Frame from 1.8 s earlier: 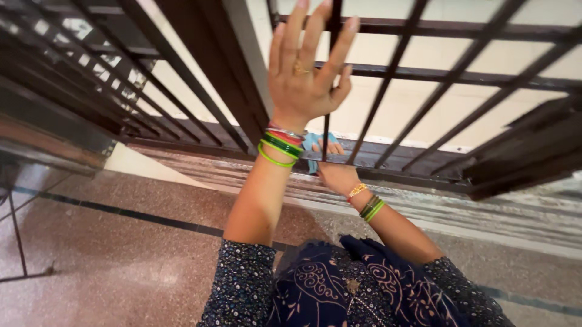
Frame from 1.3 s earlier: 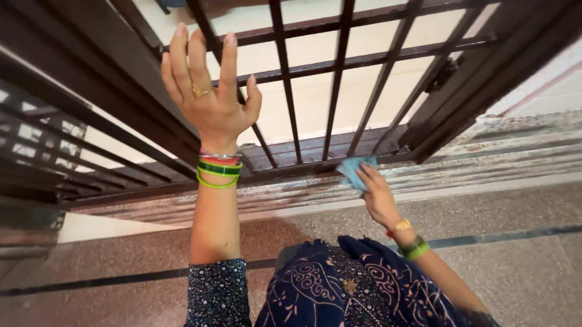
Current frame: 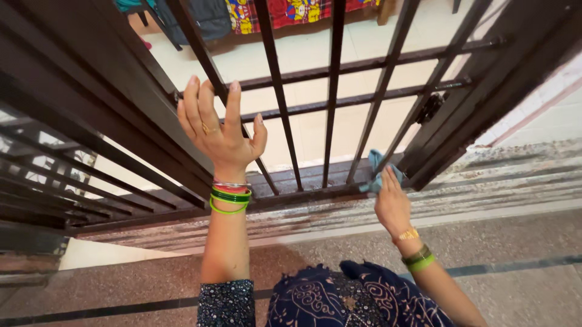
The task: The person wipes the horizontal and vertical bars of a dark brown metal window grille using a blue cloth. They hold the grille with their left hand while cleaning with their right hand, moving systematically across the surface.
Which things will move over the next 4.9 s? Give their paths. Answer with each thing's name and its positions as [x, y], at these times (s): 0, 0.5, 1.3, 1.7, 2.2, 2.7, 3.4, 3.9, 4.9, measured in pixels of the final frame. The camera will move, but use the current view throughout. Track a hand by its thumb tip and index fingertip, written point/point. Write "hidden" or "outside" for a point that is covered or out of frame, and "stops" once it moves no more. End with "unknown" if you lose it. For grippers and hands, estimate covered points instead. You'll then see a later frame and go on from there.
blue cloth: [379, 172] [378, 175] [356, 180] [360, 174] [360, 173] [330, 174] [333, 171] [313, 192] [309, 195]
right hand: [381, 191]/[381, 170] [384, 192]/[382, 176] [361, 197]/[355, 177] [364, 194]/[360, 177] [364, 196]/[356, 178] [333, 193]/[330, 174] [334, 194]/[331, 178] [319, 209]/[313, 196] [317, 218]/[311, 207]

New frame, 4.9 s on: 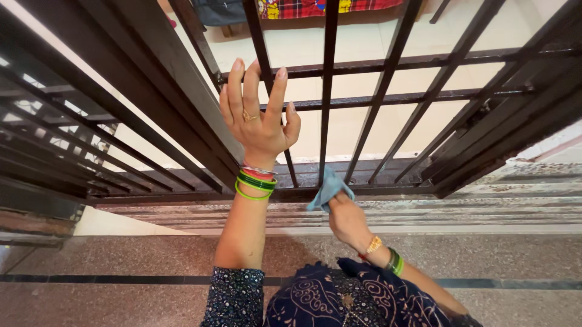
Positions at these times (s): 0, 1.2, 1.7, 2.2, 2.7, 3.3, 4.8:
blue cloth: [329, 189] [305, 193] [294, 174] [294, 175] [286, 171] [347, 236] [424, 187]
left hand: [286, 99]/[283, 67] [290, 100]/[290, 68] [293, 100]/[294, 69] [297, 101]/[297, 70] [293, 90]/[287, 62] [288, 79]/[273, 52] [288, 82]/[274, 52]
right hand: [334, 212]/[330, 201] [309, 213]/[302, 198] [285, 197]/[285, 187] [286, 201]/[286, 192] [284, 198]/[281, 184] [356, 232]/[351, 228] [423, 207]/[426, 192]

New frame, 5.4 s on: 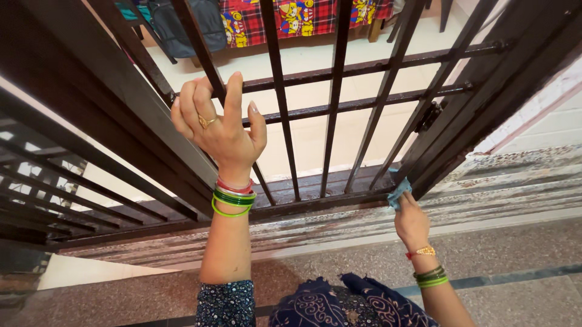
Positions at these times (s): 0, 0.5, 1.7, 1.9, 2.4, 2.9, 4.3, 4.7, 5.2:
blue cloth: [398, 191] [401, 195] [313, 181] [298, 189] [347, 181] [268, 188] [356, 175] [292, 189] [263, 201]
left hand: [252, 102]/[238, 75] [252, 103]/[238, 75] [252, 103]/[239, 76] [253, 103]/[240, 75] [258, 101]/[244, 75] [257, 104]/[246, 78] [261, 107]/[249, 78] [260, 109]/[251, 81] [261, 112]/[252, 83]
right hand: [401, 209]/[399, 195] [401, 213]/[398, 198] [307, 210]/[315, 180] [299, 216]/[302, 196] [347, 196]/[349, 176] [263, 223]/[258, 195] [347, 197]/[360, 168] [290, 215]/[289, 185] [256, 222]/[248, 199]

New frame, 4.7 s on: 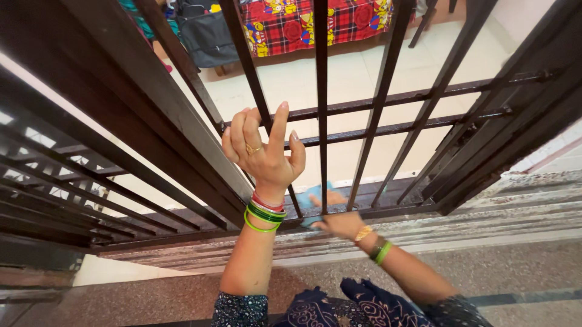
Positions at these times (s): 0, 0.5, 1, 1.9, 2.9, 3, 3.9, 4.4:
blue cloth: [315, 201] [287, 213] [383, 189] [292, 208] [304, 199] [304, 203] [352, 191] [298, 206]
right hand: [313, 227]/[313, 197] [279, 233]/[272, 210] [374, 200]/[377, 183] [280, 234]/[276, 216] [290, 231]/[292, 205] [286, 232]/[284, 204] [340, 219]/[341, 194] [275, 229]/[266, 215]

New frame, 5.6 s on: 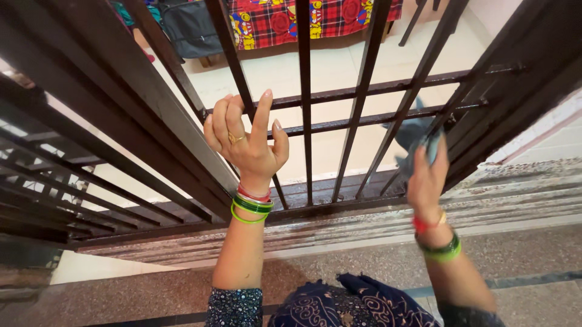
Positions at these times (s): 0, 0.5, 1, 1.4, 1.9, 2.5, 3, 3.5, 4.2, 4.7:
blue cloth: [416, 138] [398, 160] [388, 196] [382, 142] [357, 188] [347, 150] [340, 167] [331, 195] [386, 144] [370, 166]
left hand: [275, 118]/[269, 92] [277, 117]/[271, 90] [277, 115]/[271, 87] [279, 117]/[273, 89] [281, 114]/[273, 86] [281, 120]/[275, 92] [282, 117]/[275, 88] [282, 117]/[275, 88] [277, 115]/[270, 87] [287, 123]/[267, 89]
right hand: [424, 146]/[429, 132] [409, 158]/[403, 159] [387, 202]/[386, 188] [395, 135]/[385, 135] [366, 186]/[361, 177] [372, 134]/[356, 144] [353, 163]/[341, 161] [341, 192]/[334, 185] [399, 151]/[393, 135] [373, 162]/[363, 163]

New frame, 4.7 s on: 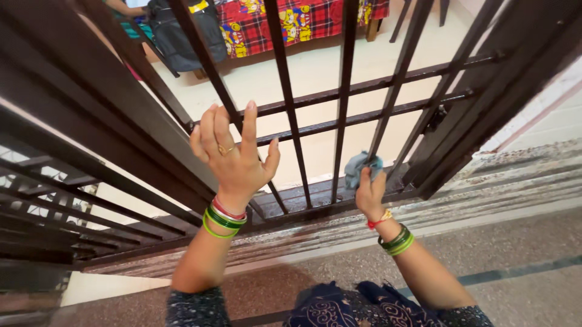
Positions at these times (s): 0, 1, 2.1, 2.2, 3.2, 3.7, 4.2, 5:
blue cloth: [362, 169] [405, 136] [438, 128] [432, 143] [399, 179] [388, 196] [390, 187] [393, 179]
left hand: [275, 134]/[252, 104] [264, 130]/[249, 106] outside/[409, 263] outside/[409, 287] [328, 308]/[349, 289] [255, 159]/[236, 141] [261, 164]/[234, 142] [263, 164]/[237, 144]
right hand: [365, 165]/[355, 167] [420, 126]/[407, 133] [435, 131]/[446, 120] [431, 140]/[432, 132] [396, 186]/[404, 175] [388, 210]/[387, 198] [391, 207]/[391, 195] [387, 203]/[389, 190]

